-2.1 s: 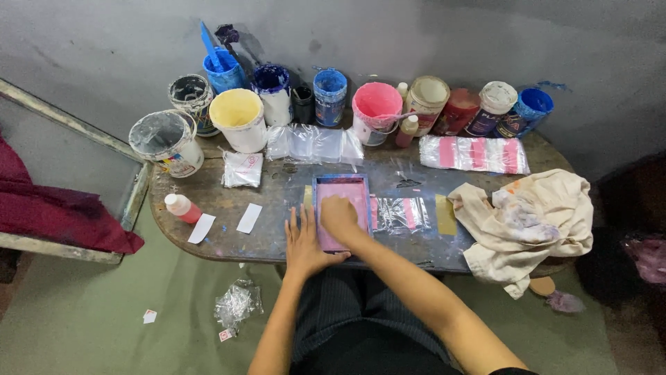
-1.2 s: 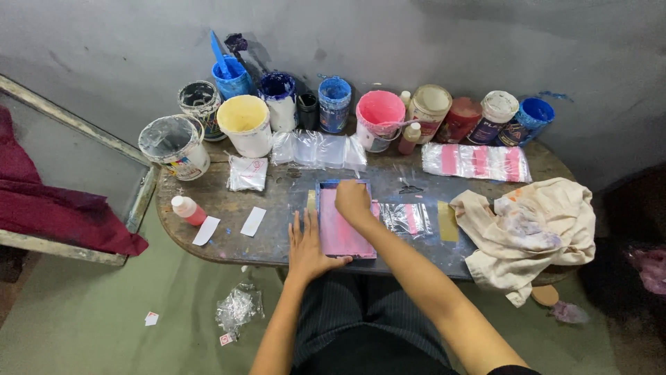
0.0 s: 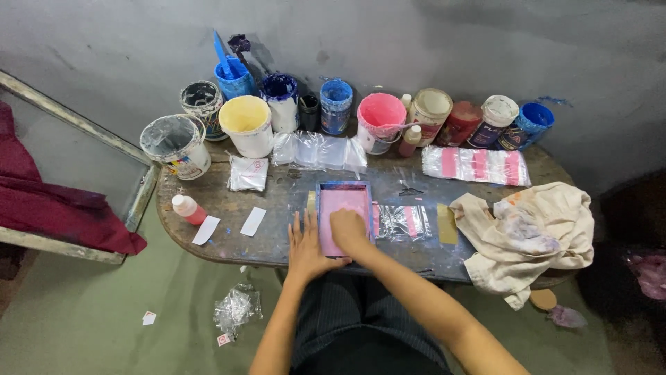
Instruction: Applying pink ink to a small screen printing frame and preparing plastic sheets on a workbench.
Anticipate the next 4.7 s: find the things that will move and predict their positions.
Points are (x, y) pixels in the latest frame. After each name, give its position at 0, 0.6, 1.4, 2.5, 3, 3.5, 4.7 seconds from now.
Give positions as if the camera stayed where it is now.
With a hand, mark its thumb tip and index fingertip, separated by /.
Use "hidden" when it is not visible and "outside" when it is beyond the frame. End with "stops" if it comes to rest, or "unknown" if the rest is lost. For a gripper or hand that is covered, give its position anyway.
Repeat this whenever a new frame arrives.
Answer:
small yellow squeegee: hidden hidden (348, 193) (347, 207) (354, 226) (345, 220) (328, 203)
right hand: (343, 227)/(341, 225) (334, 236)/(336, 235) (347, 196)/(354, 195) (361, 217)/(350, 212) (361, 227)/(354, 226) (345, 225)/(345, 223) (334, 204)/(329, 203)

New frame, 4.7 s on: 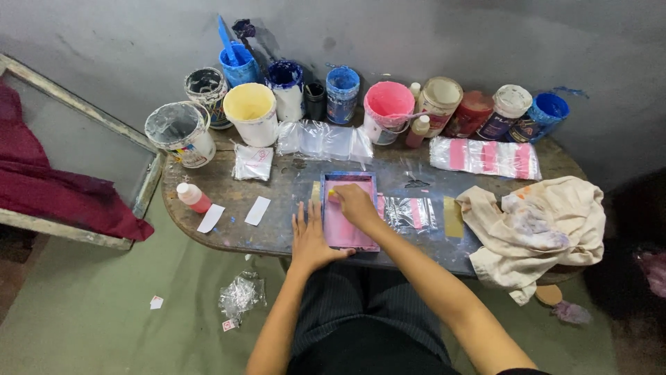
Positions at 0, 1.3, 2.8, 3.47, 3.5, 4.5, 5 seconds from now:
small yellow squeegee: (332, 194) (335, 243) (336, 211) (352, 190) (351, 193) (357, 208) (358, 244)
right hand: (338, 196)/(333, 194) (339, 243)/(338, 242) (342, 215)/(336, 213) (360, 194)/(349, 193) (360, 197)/(350, 196) (365, 209)/(356, 210) (361, 247)/(358, 244)

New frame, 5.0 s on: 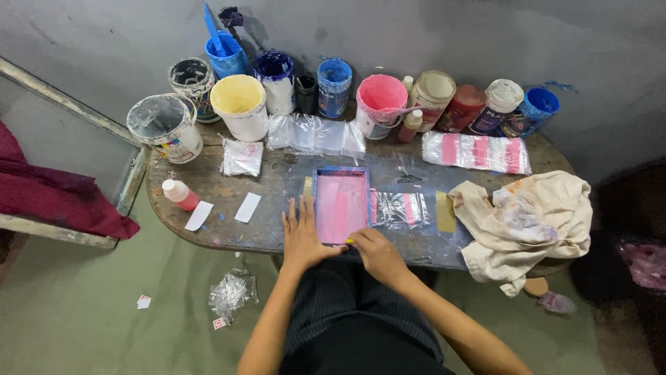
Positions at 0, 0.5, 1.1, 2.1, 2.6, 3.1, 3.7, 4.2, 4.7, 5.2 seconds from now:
small blue screen printing frame with pink ink: (341, 206) (341, 206) (341, 206) (340, 208) (339, 206) (337, 207) (300, 204) (277, 209) (262, 210) (260, 210)
small yellow squeegee: (350, 241) (267, 246) stops
left hand: (344, 255)/(312, 198) (311, 222)/(306, 205) (302, 210)/(303, 220) (316, 217)/(308, 225) (315, 215)/(307, 223) (312, 216)/(306, 223) (274, 219)/(267, 229) (252, 223)/(244, 234) (234, 218)/(223, 230) (233, 217)/(216, 227)
right hand: (353, 243)/(349, 240) (414, 212)/(413, 205) (435, 207)/(433, 214) (420, 214)/(430, 213) (420, 213)/(429, 214) (421, 213)/(429, 213) (427, 209)/(430, 210) (327, 235)/(324, 226) (289, 239)/(291, 227) (296, 237)/(300, 224)

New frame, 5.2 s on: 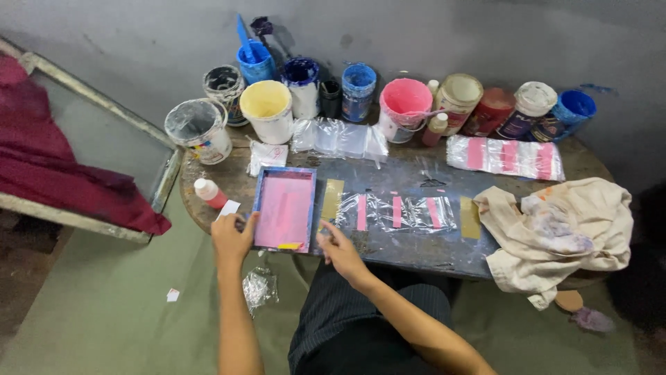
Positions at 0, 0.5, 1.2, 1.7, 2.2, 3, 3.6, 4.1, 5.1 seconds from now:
clear plastic sheet with pink stripes: (395, 211) (395, 211) (401, 206) (445, 178) (524, 141) (512, 152) (503, 157) stops
stained cream cloth: (556, 232) (556, 232) (556, 232) (556, 232) (556, 232) (556, 232) (556, 232) (532, 226) (493, 224)
left hand: (258, 215)/(242, 224) (361, 218)/(360, 210) (347, 210)/(342, 207) (390, 172)/(386, 174) (462, 142)/(472, 138) (465, 152)/(465, 149) (433, 167)/(425, 169) (370, 203)/(363, 197) (361, 204)/(359, 200)
right hand: (318, 237)/(322, 224) (459, 200)/(460, 200) (451, 212)/(453, 214) (502, 186)/(501, 188) (587, 151)/(583, 143) (570, 163)/(562, 156) (509, 180)/(513, 168) (435, 205)/(430, 198) (395, 211)/(396, 200)

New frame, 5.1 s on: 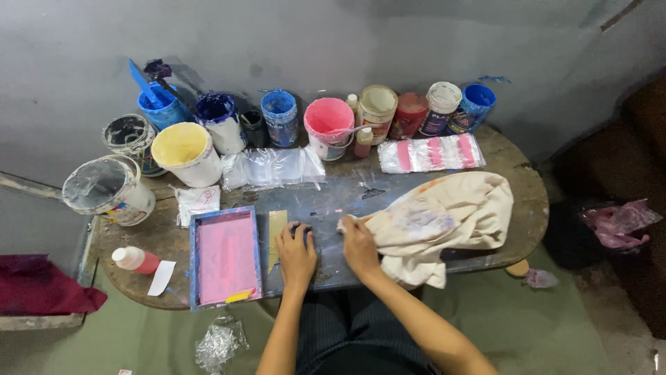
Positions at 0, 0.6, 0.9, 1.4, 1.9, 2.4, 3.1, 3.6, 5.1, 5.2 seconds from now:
stained cream cloth: (437, 221) (428, 220) (429, 220) (422, 221) (418, 222) (406, 218) (434, 219) (451, 217) (423, 224) (421, 224)
left hand: (309, 233)/(307, 228) (307, 234)/(305, 228) (307, 235)/(305, 228) (301, 235)/(293, 223) (290, 233)/(284, 225) (279, 234)/(279, 225) stops
right hand: (345, 230)/(344, 219) (336, 222)/(332, 212) (339, 223)/(334, 213) (324, 225)/(322, 215) (323, 229)/(317, 219) (312, 224)/(303, 202) (346, 220)/(342, 197) (378, 202)/(381, 185) (347, 272)/(342, 251) (339, 272)/(335, 250)

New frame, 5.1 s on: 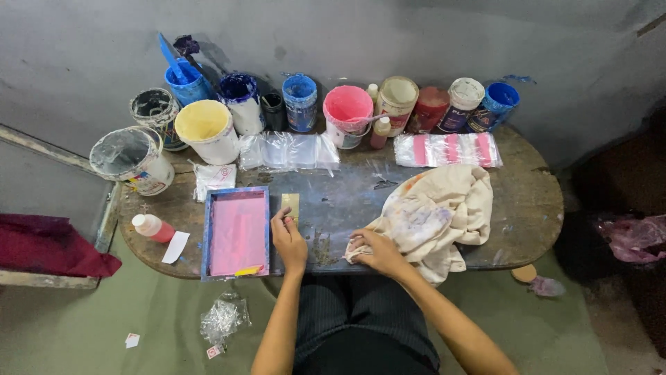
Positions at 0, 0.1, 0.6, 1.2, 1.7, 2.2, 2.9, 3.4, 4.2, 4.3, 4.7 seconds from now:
stained cream cloth: (432, 217) (430, 217) (431, 218) (454, 219) (455, 219) (450, 220) (506, 210) (495, 205) stops
left hand: (285, 218)/(289, 209) (286, 218)/(289, 209) (286, 218)/(288, 210) (288, 216)/(288, 210) (291, 215)/(289, 209) (295, 214)/(290, 208) (297, 215)/(292, 209) (302, 215)/(304, 213) (311, 213)/(310, 227) stops
right hand: (352, 259)/(349, 238) (344, 258)/(342, 237) (346, 260)/(348, 241) (381, 225)/(391, 226) (366, 237)/(378, 238) (354, 242)/(366, 223) (453, 181)/(475, 175) (426, 198)/(427, 185) (387, 178)/(389, 169) (375, 176)/(381, 172) (358, 184)/(359, 186)

